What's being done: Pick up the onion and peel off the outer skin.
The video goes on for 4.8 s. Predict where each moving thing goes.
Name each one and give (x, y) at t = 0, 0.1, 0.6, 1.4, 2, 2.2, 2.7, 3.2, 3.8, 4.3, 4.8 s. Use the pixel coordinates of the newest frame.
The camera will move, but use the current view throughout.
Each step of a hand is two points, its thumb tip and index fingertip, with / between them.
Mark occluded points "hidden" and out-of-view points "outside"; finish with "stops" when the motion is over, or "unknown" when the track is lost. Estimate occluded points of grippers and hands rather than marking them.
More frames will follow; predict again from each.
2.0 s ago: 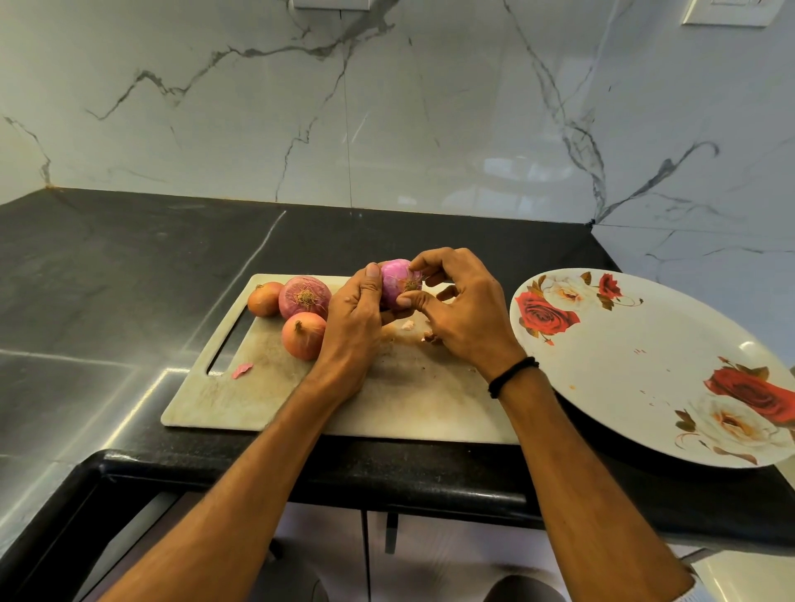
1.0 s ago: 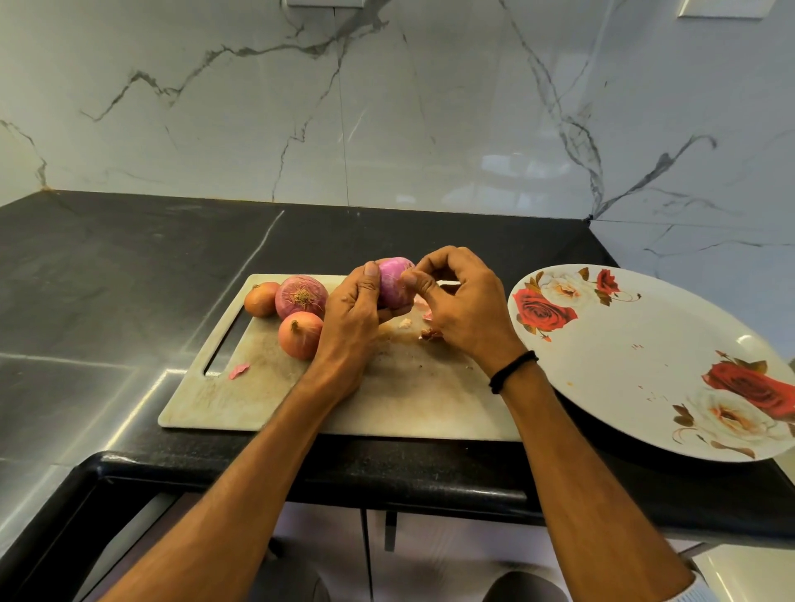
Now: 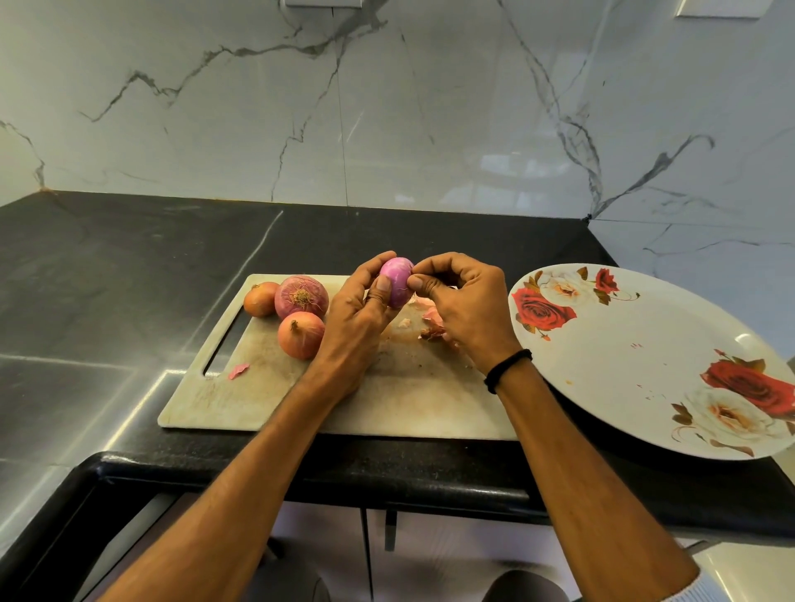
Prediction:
left hand: (389, 276)/(392, 257) (390, 277)/(392, 256) (387, 275)/(391, 257) (381, 273)/(388, 259) (386, 275)/(393, 260) (377, 271)/(388, 262) (380, 273)/(393, 264) (371, 269)/(391, 262) (381, 272)/(390, 259) (383, 270)/(393, 265) (394, 277)/(406, 274)
right hand: (414, 275)/(418, 266) (414, 275)/(418, 267) (412, 275)/(415, 264) (427, 265)/(425, 257) (412, 279)/(412, 266) (420, 273)/(415, 267) (408, 275)/(412, 268) (398, 289)/(403, 263) (411, 288)/(412, 281) (411, 278)/(412, 270) (415, 282)/(411, 277)

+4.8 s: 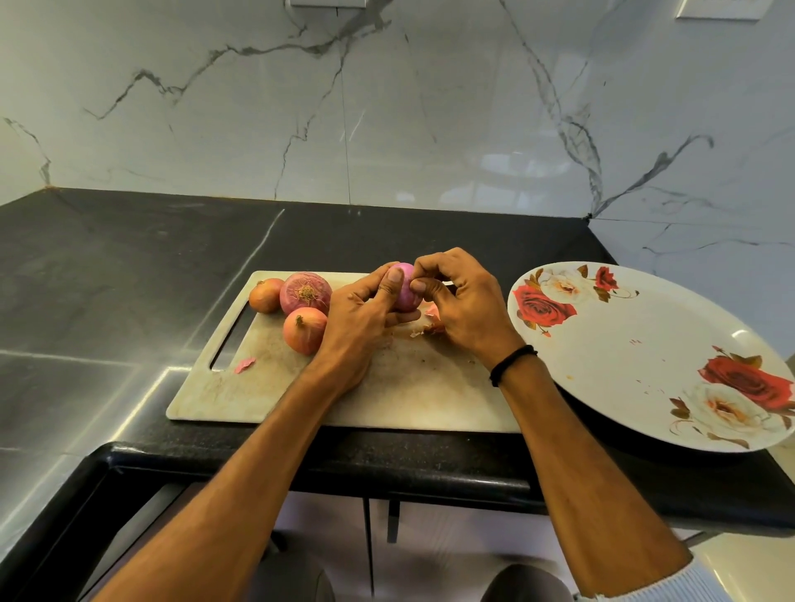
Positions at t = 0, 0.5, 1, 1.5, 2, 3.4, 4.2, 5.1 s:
left hand: (397, 273)/(410, 270) (385, 265)/(412, 280) (384, 263)/(411, 273) (380, 262)/(411, 280) (377, 262)/(403, 272) (380, 266)/(395, 266) (402, 277)/(396, 253) (412, 282)/(393, 253)
right hand: (418, 278)/(414, 274) (423, 269)/(420, 279) (407, 277)/(408, 264) (421, 263)/(415, 271) (464, 238)/(451, 259) (430, 270)/(433, 260) (417, 282)/(440, 256) (419, 275)/(419, 276)

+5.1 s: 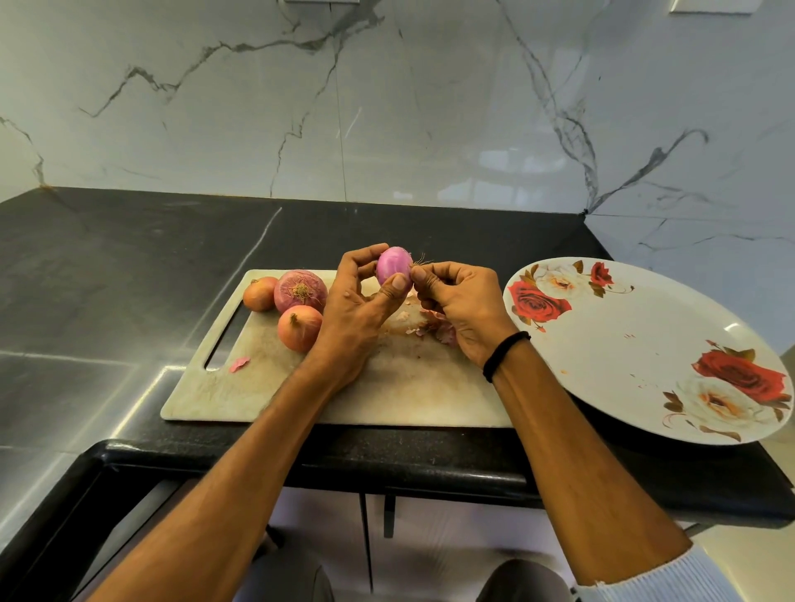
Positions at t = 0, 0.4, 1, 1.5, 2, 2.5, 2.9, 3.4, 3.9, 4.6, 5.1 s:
peeled purple onion: (395, 269) (394, 268) (415, 270) (413, 274) (416, 268) (442, 257) (423, 287) (420, 288) (409, 274) (408, 277) (399, 266)
left hand: (406, 277)/(388, 249) (405, 285)/(383, 252) (415, 293)/(393, 256) (398, 277)/(393, 264) (374, 268)/(383, 270) (368, 267)/(383, 268) (410, 278)/(421, 249) (435, 303)/(421, 263) (415, 288)/(403, 245) (418, 299)/(404, 251) (408, 286)/(390, 237)
right hand: (414, 271)/(413, 272) (416, 272)/(411, 272) (441, 247)/(418, 258) (431, 252)/(413, 260) (411, 258)/(414, 250) (418, 264)/(448, 231) (431, 277)/(430, 266) (442, 248)/(436, 257) (450, 265)/(454, 262) (425, 243)/(429, 254) (448, 265)/(453, 281)

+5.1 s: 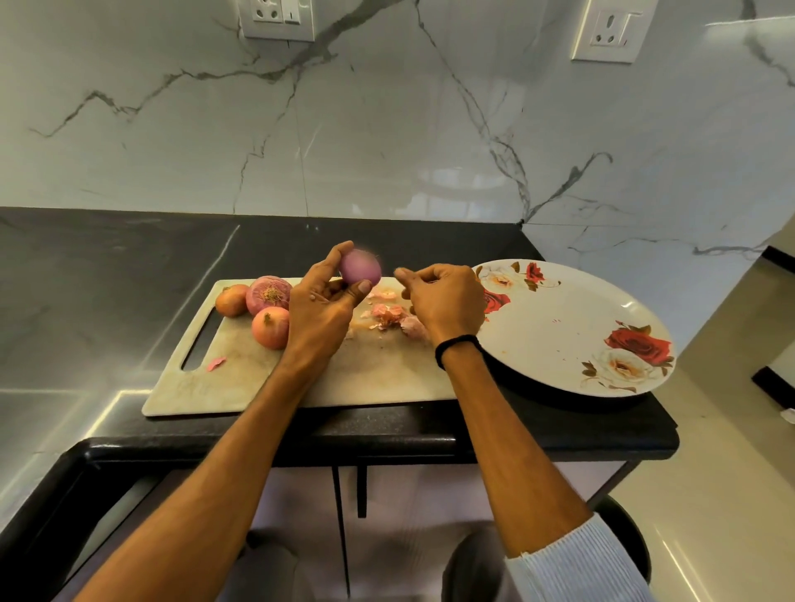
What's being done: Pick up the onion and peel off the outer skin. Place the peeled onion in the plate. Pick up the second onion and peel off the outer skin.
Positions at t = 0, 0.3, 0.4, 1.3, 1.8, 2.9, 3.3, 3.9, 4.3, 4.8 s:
peeled purple onion: (360, 268) (367, 271) (369, 271) (502, 293) stops
pinkish-orange onion: (273, 328) (273, 328) (273, 328) (273, 328) (273, 328) (349, 267) (366, 249) (361, 256) (370, 270) (364, 261)
left hand: (369, 285)/(351, 243) (378, 293)/(352, 244) (382, 295)/(353, 242) (380, 298)/(344, 242) (353, 293)/(350, 243) (306, 252)/(312, 233) (360, 251)/(355, 230) (367, 269)/(352, 235) (372, 280)/(362, 245) (359, 268)/(347, 238)
right hand: (403, 266)/(408, 280) (385, 251)/(393, 260) (372, 257)/(388, 259) (478, 290)/(516, 273) (501, 275)/(516, 260) (332, 276)/(361, 247) (374, 250)/(370, 242) (377, 239)/(370, 237) (380, 241)/(381, 241) (385, 240)/(382, 236)

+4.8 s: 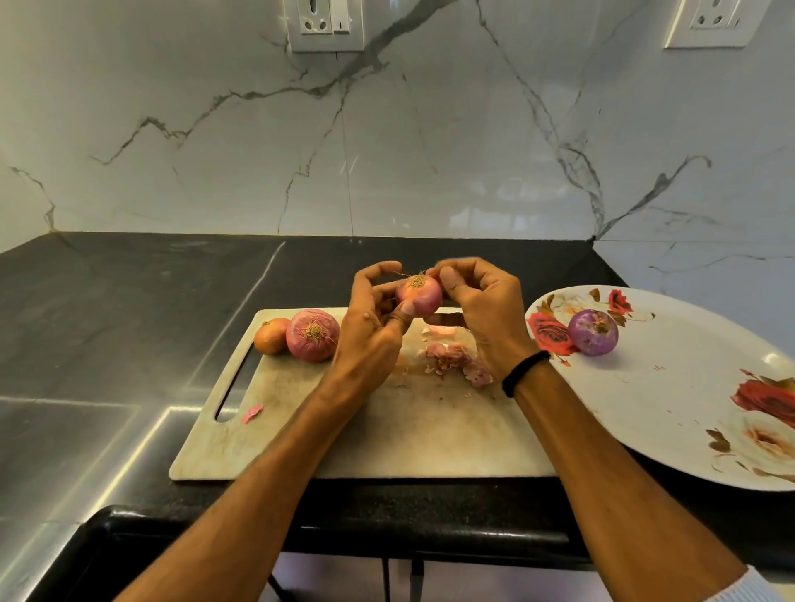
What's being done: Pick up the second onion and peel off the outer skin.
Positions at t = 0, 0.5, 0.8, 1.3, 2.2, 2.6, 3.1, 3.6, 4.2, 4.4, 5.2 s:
pinkish-orange onion: (420, 295) (416, 298) (414, 297) (419, 297) (410, 294) (416, 302) (397, 279) (390, 277) (391, 278) stops
left hand: (415, 303)/(400, 267) (427, 317)/(402, 272) (424, 310)/(402, 266) (429, 313)/(407, 266) (425, 316)/(403, 266) (424, 325)/(406, 272) (404, 287)/(382, 255) (384, 277)/(383, 265) (385, 279)/(389, 268) (384, 279)/(389, 269) (404, 291)/(388, 268)
right hand: (445, 270)/(440, 264) (428, 275)/(427, 272) (431, 268)/(436, 271) (441, 270)/(445, 275) (449, 276)/(444, 263) (431, 274)/(435, 280) (446, 280)/(440, 269) (440, 264)/(442, 279) (445, 275)/(438, 278) (440, 284)/(447, 270) (426, 280)/(423, 277)

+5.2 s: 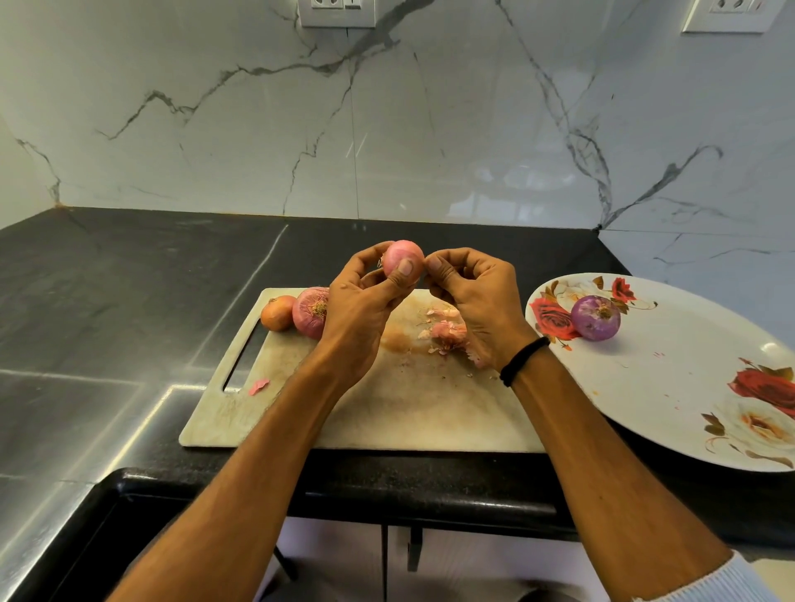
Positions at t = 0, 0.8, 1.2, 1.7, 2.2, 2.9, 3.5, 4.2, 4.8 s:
pinkish-orange onion: (402, 262) (403, 264) (405, 266) (408, 273) (407, 277) (406, 285) (409, 275) (406, 258) (407, 260)
left hand: (411, 270)/(395, 248) (407, 265)/(403, 257) (412, 269)/(402, 256) (406, 266)/(405, 269) (386, 243)/(413, 276) (384, 246)/(413, 294) (385, 247)/(409, 269) (409, 268)/(395, 239) (416, 275)/(397, 241)
right hand: (432, 260)/(430, 258) (428, 263)/(428, 251) (427, 260)/(431, 256) (431, 263)/(428, 264) (431, 257)/(425, 261) (425, 260)/(413, 256) (443, 258)/(433, 252) (429, 267)/(428, 260) (439, 249)/(436, 250)

